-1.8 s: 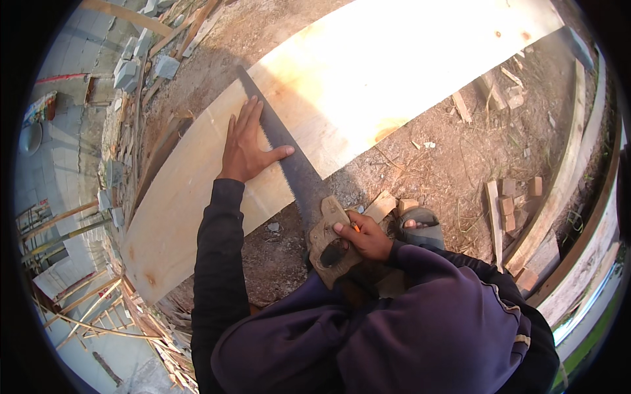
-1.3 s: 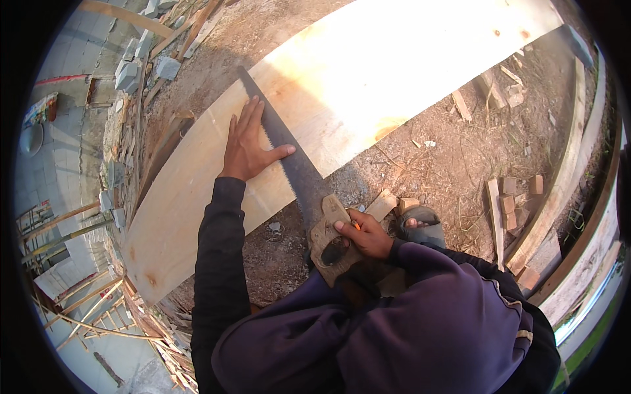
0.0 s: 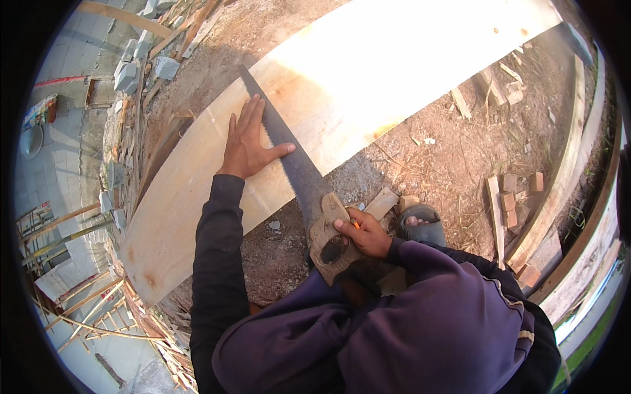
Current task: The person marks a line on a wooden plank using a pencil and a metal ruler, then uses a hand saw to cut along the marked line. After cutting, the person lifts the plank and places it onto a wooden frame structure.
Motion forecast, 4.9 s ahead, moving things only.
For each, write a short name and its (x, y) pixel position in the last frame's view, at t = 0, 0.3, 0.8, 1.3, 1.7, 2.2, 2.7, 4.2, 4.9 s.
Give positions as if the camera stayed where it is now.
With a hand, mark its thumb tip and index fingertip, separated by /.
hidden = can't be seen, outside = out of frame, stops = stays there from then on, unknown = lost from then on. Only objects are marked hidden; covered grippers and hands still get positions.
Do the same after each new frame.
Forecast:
orange pencil: (356, 225) (356, 224) (379, 183) (347, 125) (284, 61) (258, 60) (258, 64) (336, 154) (297, 122)
right hand: (336, 222)/(335, 229) (335, 222)/(335, 228) (379, 182)/(376, 190) (351, 124)/(342, 119) (283, 62)/(290, 48) (256, 62)/(259, 60) (258, 67)/(258, 64) (331, 151)/(339, 152) (295, 117)/(298, 114)

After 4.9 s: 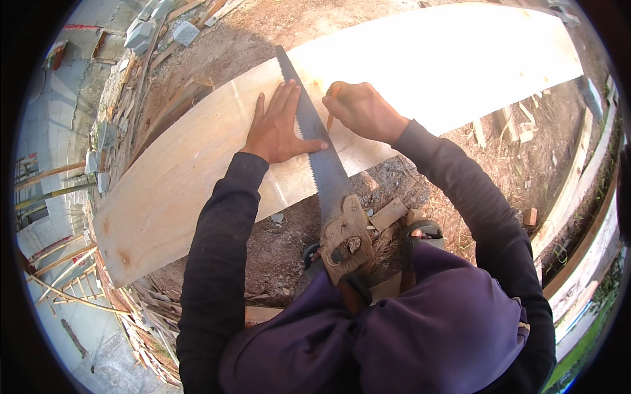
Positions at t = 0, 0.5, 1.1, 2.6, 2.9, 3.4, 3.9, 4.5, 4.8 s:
hand saw with wooden handle: (327, 170) (328, 171) hidden hidden (326, 172) (326, 170) (326, 169) (289, 149) (276, 126)
orange pencil: (330, 117) (345, 156) (329, 126) (363, 168) (390, 170) (303, 47) (380, 215) (457, 199) (497, 311)
right hand: (331, 111)/(333, 109) (340, 144)/(350, 149) (321, 113)/(329, 116) (364, 175)/(361, 168) (388, 170)/(387, 171) (300, 50)/(302, 46) (382, 214)/(379, 209) (440, 226)/(450, 200) (488, 320)/(490, 317)

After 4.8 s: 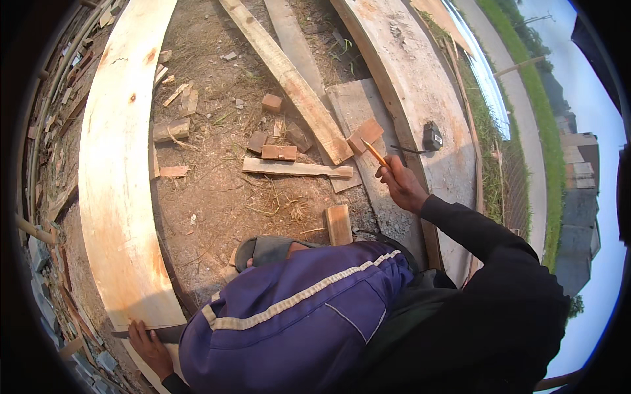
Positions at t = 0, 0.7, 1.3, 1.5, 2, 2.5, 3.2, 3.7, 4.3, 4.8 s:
hand saw with wooden handle: (172, 335) (174, 340) (202, 343) (193, 348) (235, 375) (234, 339) (230, 331) stops
orange pencil: (377, 156) (444, 181) (451, 162) (412, 211) (195, 383) outside hidden hidden hidden hidden
wide pale plywood plank: (123, 251) (123, 251) (123, 251) (123, 251) (123, 251) (123, 251) (156, 291) (151, 341) (147, 338) (146, 348)
left hand: (151, 333)/(137, 322) (149, 341)/(149, 350) (153, 357)/(165, 371) (161, 370)/(179, 381) (205, 384)/(208, 378) outside outside outside outside outside
right hand: (383, 171)/(383, 164) (438, 183)/(438, 187) (444, 161)/(444, 170) (343, 174)/(349, 171) (200, 364)/(197, 363) (226, 297)/(211, 297) (162, 220)/(166, 221) (136, 287)/(136, 291) (110, 286)/(113, 284) (202, 274)/(193, 269)

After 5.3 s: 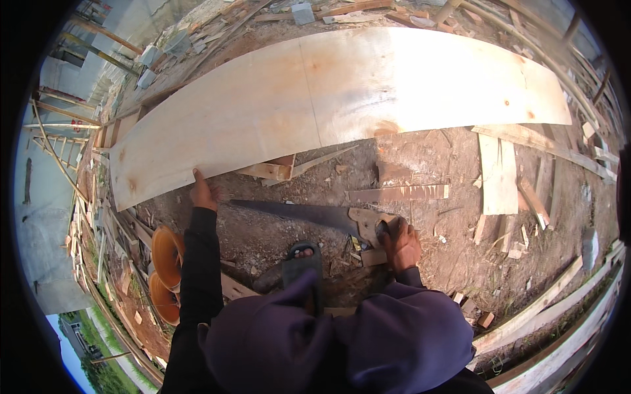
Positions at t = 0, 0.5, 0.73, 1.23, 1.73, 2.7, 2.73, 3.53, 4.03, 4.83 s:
hand saw with wooden handle: (323, 217) (351, 230) (397, 244) (496, 175) (508, 159) (476, 162) (478, 165) (432, 218) (446, 233) (446, 233)
wide pale plywood plank: (325, 87) (324, 86) (312, 83) (327, 79) (320, 45) (302, 71) (301, 67) (367, 42) (367, 28) (360, 36)
short pale wooden beam: (557, 192) (557, 192) (557, 192) (557, 192) (557, 192) (557, 192) (557, 192) (557, 192) (557, 192) (566, 203)
left hand: (193, 168)/(205, 177) (198, 178)/(202, 185) (182, 181)/(189, 194) (185, 156)/(194, 156) (131, 98)/(136, 99) (160, 138)/(167, 137) (159, 136)/(167, 135) (213, 84)/(221, 85) (190, 61)/(193, 62) (188, 76)/(196, 75)
right hand: (382, 236)/(400, 223) (406, 252)/(407, 245) (455, 283)/(457, 276) (513, 257)/(504, 258) (516, 256)/(503, 252) (477, 253)/(472, 257) (473, 255)/(468, 262) (389, 280)/(404, 278) (532, 235)/(536, 239) (555, 229)/(557, 234)

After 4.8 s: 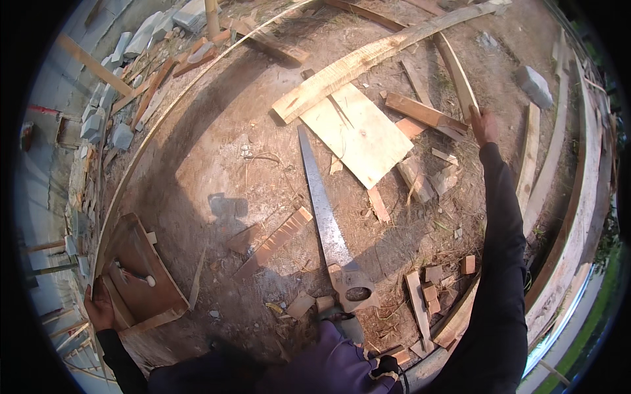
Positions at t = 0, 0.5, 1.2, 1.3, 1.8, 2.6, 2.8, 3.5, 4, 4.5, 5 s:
hand saw with wooden handle: (328, 227) (328, 227) (328, 227) (328, 227) (328, 227) (328, 227) (328, 227) (328, 227) (345, 243) (472, 263) (610, 161)
wide pale plywood plank: (158, 123) (103, 196) (89, 292) (93, 298) (108, 278) (189, 195) (190, 198) (152, 256) stops
short pale wooden beam: (457, 77) (251, 228) (168, 333) stops
left hand: (88, 286)/(92, 280) (82, 279)/(85, 274) (100, 320)/(97, 310) (105, 325)/(101, 315) (124, 325)/(121, 314) (157, 334)/(174, 331) (143, 320)/(137, 305) (152, 298)/(130, 286) (136, 278)/(125, 268) (130, 247)/(119, 225) (137, 263)/(121, 239)
right hand: (470, 109)/(476, 110) (337, 270)/(329, 276) (189, 274)/(195, 260) (209, 189)/(213, 189) (199, 158)/(200, 148) (378, 152)/(366, 136) (363, 170)/(356, 157) (349, 297)/(349, 280) (374, 307)/(375, 287) (539, 341)/(532, 347) unknown

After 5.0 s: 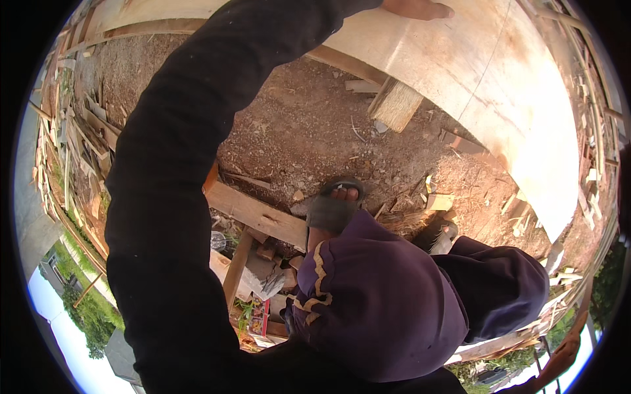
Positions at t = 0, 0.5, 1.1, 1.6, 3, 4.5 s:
hand saw with wooden handle: (586, 300) (596, 131) (508, 88) (504, 82) (560, 69) (530, 70)
left hand: (443, 11)/outside outside outside outside outside (472, 6)/outside
right hand: (581, 323)/(587, 317) (604, 172)/(596, 175) (448, 203)/(465, 176) (432, 197)/(457, 170) (555, 156)/(537, 137) (497, 145)/(498, 126)

